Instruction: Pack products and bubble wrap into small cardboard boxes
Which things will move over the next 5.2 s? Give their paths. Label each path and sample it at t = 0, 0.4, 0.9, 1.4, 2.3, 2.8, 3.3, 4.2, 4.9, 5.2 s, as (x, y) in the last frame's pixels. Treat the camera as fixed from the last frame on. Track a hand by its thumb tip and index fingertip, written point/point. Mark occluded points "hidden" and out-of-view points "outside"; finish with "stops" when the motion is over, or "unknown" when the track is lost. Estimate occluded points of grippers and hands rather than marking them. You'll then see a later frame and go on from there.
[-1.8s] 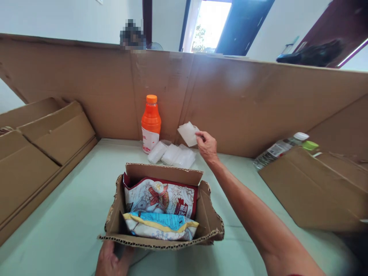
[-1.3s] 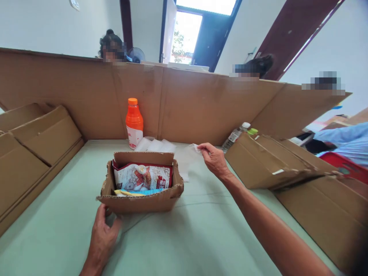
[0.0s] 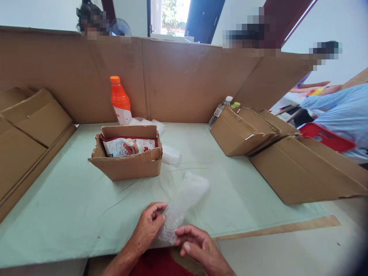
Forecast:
bubble wrap sheet: (181, 205) (173, 204) (175, 199) (173, 204) (177, 185) (175, 182) (172, 194) (161, 201) (158, 216) (160, 175)
curled bubble wrap piece: (171, 156) (171, 156) (160, 114) (149, 121) stops
left hand: (166, 214)/(166, 205) (154, 209)/(159, 202) (155, 208)/(159, 204) (155, 214)/(158, 208) (168, 205)/(170, 201) (161, 202)/(165, 187) (161, 206)/(166, 198) (153, 208)/(152, 195) (154, 222)/(156, 199) (108, 180)/(105, 163)
right hand: (184, 241)/(177, 232) (186, 170)/(185, 164) (166, 121)/(166, 116) (190, 180)/(190, 174) (201, 223)/(197, 210) (181, 203)/(176, 200) (187, 212)/(183, 203) (171, 210)/(165, 205) (163, 220)/(160, 215) (168, 178)/(165, 178)

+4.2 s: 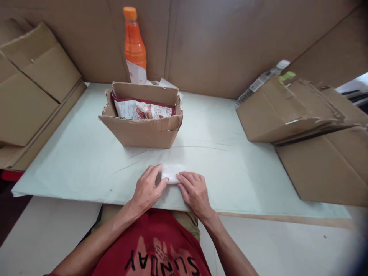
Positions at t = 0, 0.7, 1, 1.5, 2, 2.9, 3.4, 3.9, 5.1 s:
small cardboard box with snack bags: (143, 117) (143, 117) (143, 117) (143, 117) (143, 117) (115, 113) (86, 79) (79, 79) (79, 79)
bubble wrap sheet: (173, 173) (169, 186) (183, 148) (135, 114) (137, 116) (137, 116) hidden hidden hidden
left hand: (164, 178)/(164, 167) (164, 190)/(169, 171) (121, 144)/(119, 123) (115, 135)/(116, 117) (110, 136)/(97, 116) (119, 158)/(102, 138) (100, 110)/(92, 103) (102, 108)/(99, 101) (135, 133)/(131, 126)
right hand: (181, 183)/(176, 177) (173, 191)/(171, 186) (190, 152)/(186, 152) (145, 111)/(148, 116) (186, 93)/(185, 94) (143, 118)/(145, 103) (105, 111)/(112, 97) (102, 104)/(105, 98) unknown

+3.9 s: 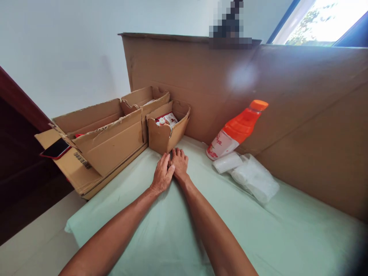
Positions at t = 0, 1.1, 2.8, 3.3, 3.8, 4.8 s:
small cardboard box with purple-edged tissue packs: outside outside outside (254, 258) (262, 270) (275, 273)
bubble wrap strip: hidden hidden hidden hidden (295, 200) outside
left hand: (172, 165)/(171, 154) (198, 215)/(190, 196) outside (221, 272)/(203, 237) (209, 263)/(192, 232) (220, 268)/(203, 230)

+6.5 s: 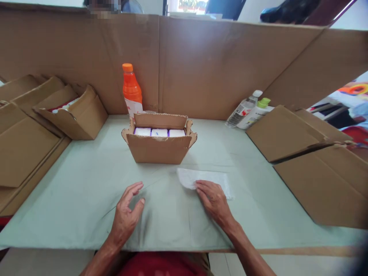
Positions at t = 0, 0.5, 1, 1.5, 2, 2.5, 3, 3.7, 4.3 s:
bubble wrap strip: (204, 182) (164, 201) (161, 197) (160, 197) (162, 185) (158, 126) (159, 128) (161, 131) (163, 130)
left hand: (141, 197)/(143, 186) (146, 199)/(155, 189) (137, 192)/(138, 182) (141, 197)/(137, 178) (137, 187)/(146, 183) (135, 126)/(134, 131) (139, 128)/(138, 131) unknown
right hand: (196, 188)/(190, 185) (158, 204)/(151, 196) (192, 196)/(194, 187) (190, 197)/(194, 182) (194, 188)/(187, 182) (183, 127)/(187, 133) (185, 126)/(185, 131) (176, 130)/(180, 137) (181, 152)/(185, 149)

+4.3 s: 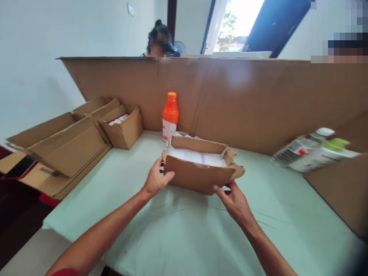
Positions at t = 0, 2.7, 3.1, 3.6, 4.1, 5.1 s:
small cardboard box with purple-edged tissue packs: (198, 166) (92, 155) stops
small cardboard box with white product carton: hidden outside (221, 227) (224, 213) (229, 182) (227, 179)
left hand: (171, 174)/(168, 162) outside/(194, 253) (157, 242)/(155, 210) (181, 230)/(180, 197) (178, 181)/(184, 171) (185, 142)/(181, 141)
right hand: (213, 186)/(217, 183) outside (314, 264)/(303, 250) (259, 242)/(242, 229) (252, 200)/(247, 194) (251, 204)/(243, 199)

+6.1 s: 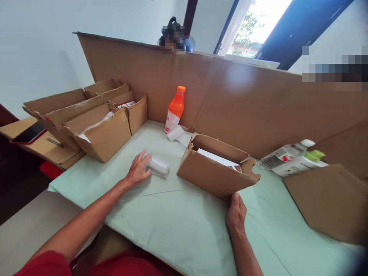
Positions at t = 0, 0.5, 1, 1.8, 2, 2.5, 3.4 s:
rolled bubble wrap strip: (158, 166) (156, 173) (158, 195) (158, 184) (158, 184) (158, 177) (157, 174)
left hand: (148, 169)/(152, 159) (148, 165)/(150, 164) (134, 172)/(134, 165) (160, 165)/(163, 161) (157, 159)/(161, 156) (139, 203)/(149, 190) (144, 194)/(152, 181)
right hand: (235, 191)/(226, 192) (218, 216)/(215, 208) (161, 202)/(167, 190) (160, 211)/(158, 204) (160, 212)/(158, 205) (166, 205)/(159, 196) (161, 199)/(153, 193)

